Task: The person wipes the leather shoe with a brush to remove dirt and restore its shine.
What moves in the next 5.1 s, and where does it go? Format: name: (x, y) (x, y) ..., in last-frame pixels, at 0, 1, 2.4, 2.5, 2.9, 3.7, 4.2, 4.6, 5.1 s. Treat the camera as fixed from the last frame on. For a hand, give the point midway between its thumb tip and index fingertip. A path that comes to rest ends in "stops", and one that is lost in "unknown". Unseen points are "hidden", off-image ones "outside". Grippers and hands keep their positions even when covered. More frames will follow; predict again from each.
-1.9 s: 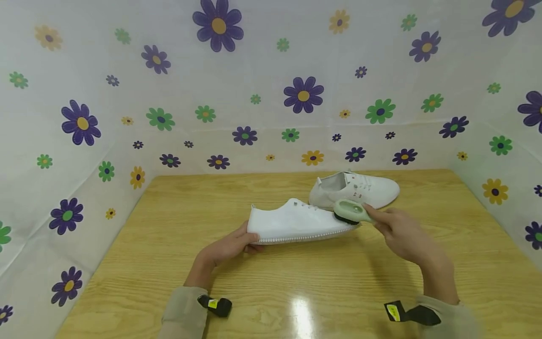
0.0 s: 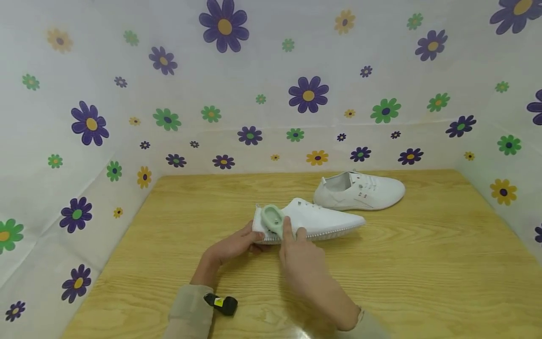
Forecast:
white leather shoe: (307, 220) (305, 221) (306, 223) (306, 224) (310, 227) (310, 231) (312, 239) (311, 235) (311, 232)
pale green shoe brush: (277, 223) (338, 216) (346, 213) (356, 216) (358, 217) (371, 227) (377, 234) (364, 233) (365, 231)
left hand: (260, 225) (259, 224) (260, 228) (260, 231) (261, 229) (261, 228) (264, 236) (262, 234) (265, 230)
right hand: (277, 225) (332, 219) (342, 214) (351, 215) (353, 216) (361, 241) (362, 244) (354, 246) (358, 244)

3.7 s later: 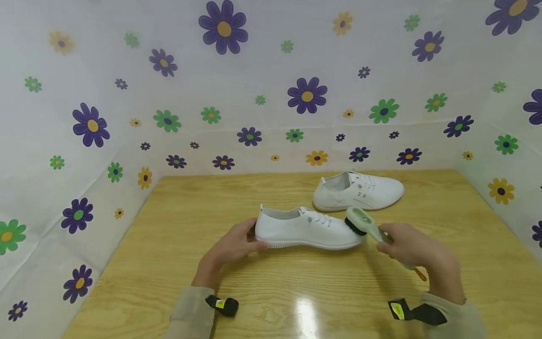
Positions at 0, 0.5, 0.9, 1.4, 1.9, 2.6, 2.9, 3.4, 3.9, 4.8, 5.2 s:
pale green shoe brush: (369, 227) (376, 234) (362, 233) (364, 231) (370, 232) (370, 235) (353, 228) (353, 230) (354, 232) (359, 237) (364, 232)
right hand: (359, 241) (361, 244) (353, 245) (357, 244) (360, 245) (357, 248) (346, 244) (346, 246) (347, 248) (354, 251) (356, 250)

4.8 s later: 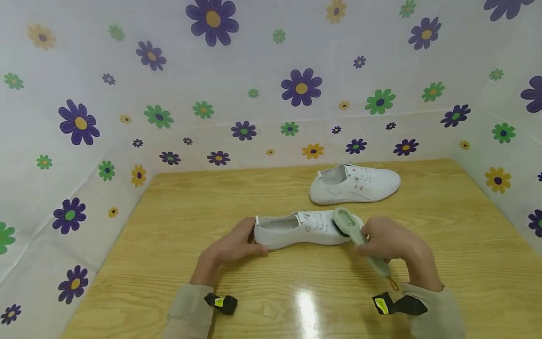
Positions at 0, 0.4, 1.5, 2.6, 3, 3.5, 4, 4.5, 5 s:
pale green shoe brush: (355, 231) (360, 226) (363, 234) (372, 227) (371, 231) (366, 218) (365, 217) stops
right hand: (350, 245) (352, 244) (355, 249) (359, 245) (359, 247) (351, 230) unknown

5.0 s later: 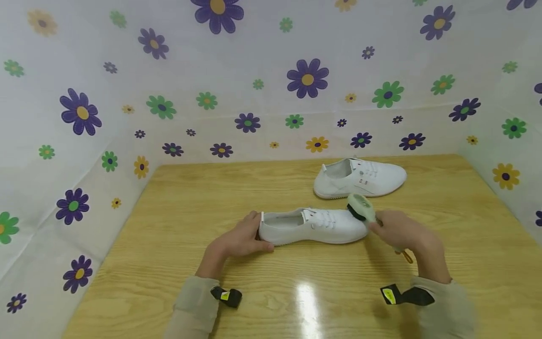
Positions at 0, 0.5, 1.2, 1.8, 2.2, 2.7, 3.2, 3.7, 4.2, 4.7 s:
pale green shoe brush: (367, 211) (361, 211) (369, 221) (378, 216) (373, 223) (370, 227) (375, 225) (379, 225) (382, 225) (386, 223)
right hand: (355, 227) (352, 228) (359, 233) (363, 230) (359, 234) (358, 237) (362, 236) (364, 236) stops

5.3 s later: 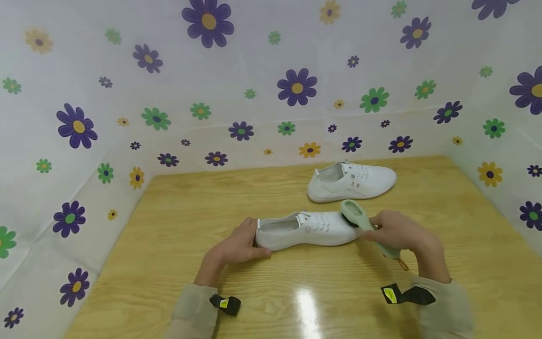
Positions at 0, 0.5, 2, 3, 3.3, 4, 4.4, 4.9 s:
pale green shoe brush: (363, 220) (355, 221) (375, 219) (361, 208) (354, 210) (346, 207) (349, 209) (346, 205)
left hand: (261, 234) (262, 233) (261, 213) (258, 210) stops
right hand: (355, 236) (348, 236) (363, 233) (351, 222) (342, 228) (339, 224) (337, 225) (332, 224)

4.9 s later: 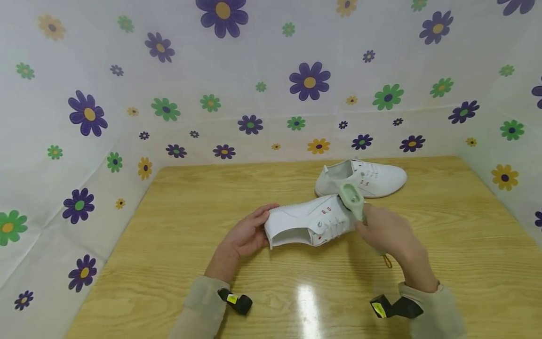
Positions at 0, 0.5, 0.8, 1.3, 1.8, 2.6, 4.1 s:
white leather shoe: (318, 220) (315, 223) (317, 220) (313, 224) (321, 209) (316, 218) (316, 220)
pale green shoe brush: (356, 203) (323, 214) (347, 204) (327, 212) (317, 220) (351, 202) (339, 201)
right hand: (341, 222) (320, 228) (338, 223) (324, 228) (321, 229) (339, 218) (334, 205)

